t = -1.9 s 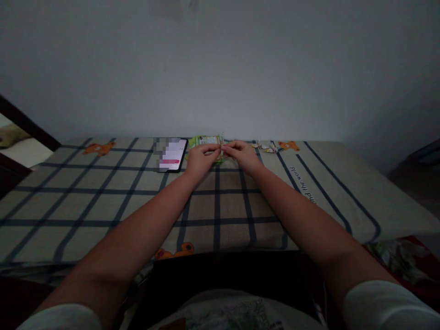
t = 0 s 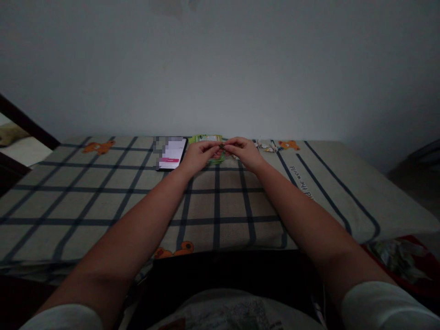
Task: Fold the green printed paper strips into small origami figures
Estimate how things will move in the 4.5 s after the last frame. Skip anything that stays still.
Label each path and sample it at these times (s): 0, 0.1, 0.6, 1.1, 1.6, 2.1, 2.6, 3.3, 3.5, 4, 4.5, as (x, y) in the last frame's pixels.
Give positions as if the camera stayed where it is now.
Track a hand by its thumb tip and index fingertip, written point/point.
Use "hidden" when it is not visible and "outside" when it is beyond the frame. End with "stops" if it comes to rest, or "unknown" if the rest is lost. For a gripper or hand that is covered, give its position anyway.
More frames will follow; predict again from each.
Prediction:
green printed folded paper: (221, 147) (222, 147) (221, 146) (221, 145) (219, 144) (220, 145) (223, 143) (221, 148) (221, 151) (220, 156) (220, 157)
left hand: (222, 148)/(223, 145) (221, 148)/(223, 146) (218, 146)/(219, 147) (219, 147)/(219, 143) (217, 148)/(217, 139) (217, 150)/(221, 143) (220, 144)/(214, 134) (224, 149)/(218, 152) (225, 151)/(220, 152) (224, 153)/(224, 154) (223, 154)/(224, 154)

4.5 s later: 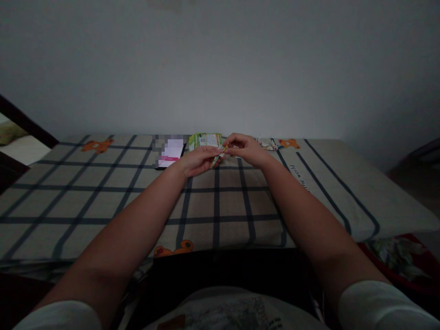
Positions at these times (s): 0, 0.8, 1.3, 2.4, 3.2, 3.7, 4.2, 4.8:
green printed folded paper: (219, 156) (218, 155) (221, 149) stops
right hand: (224, 153)/(224, 147) (226, 150)/(225, 149) (225, 148)/(228, 151) (225, 147)/(223, 146) (226, 148)/(223, 147) (226, 147)/(226, 150) (226, 144)/(224, 145) (226, 148)/(222, 147)

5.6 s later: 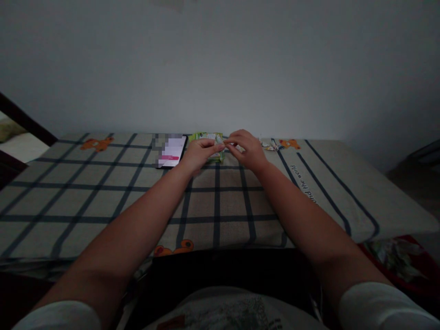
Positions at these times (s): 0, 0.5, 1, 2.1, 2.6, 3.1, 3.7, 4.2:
right hand: (226, 146)/(223, 145) (228, 147)/(226, 146) (227, 145)/(225, 146) (227, 145)/(225, 146) (224, 143)/(226, 146) (223, 144)/(225, 148) (230, 136)/(230, 137) (222, 146)/(219, 146)

